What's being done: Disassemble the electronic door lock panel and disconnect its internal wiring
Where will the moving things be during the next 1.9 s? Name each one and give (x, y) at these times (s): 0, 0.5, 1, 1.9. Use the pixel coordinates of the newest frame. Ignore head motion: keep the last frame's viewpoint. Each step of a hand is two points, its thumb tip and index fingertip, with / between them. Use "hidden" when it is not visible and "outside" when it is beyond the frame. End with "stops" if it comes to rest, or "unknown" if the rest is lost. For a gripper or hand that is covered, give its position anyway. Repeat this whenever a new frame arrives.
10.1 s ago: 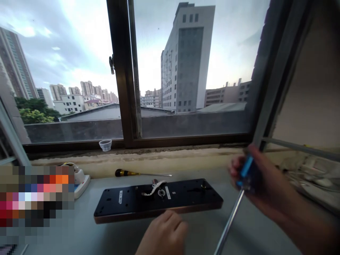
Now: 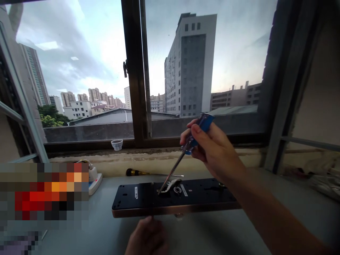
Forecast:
blue-handled screwdriver: (184, 150) (165, 153) (165, 154) (212, 139)
left hand: (152, 216)/(154, 218) (151, 203)/(154, 202) (153, 204)/(155, 203) (150, 175)/(148, 174)
right hand: (192, 125)/(189, 130) (165, 132)/(164, 135) (167, 132)/(168, 137) (225, 107)/(220, 113)

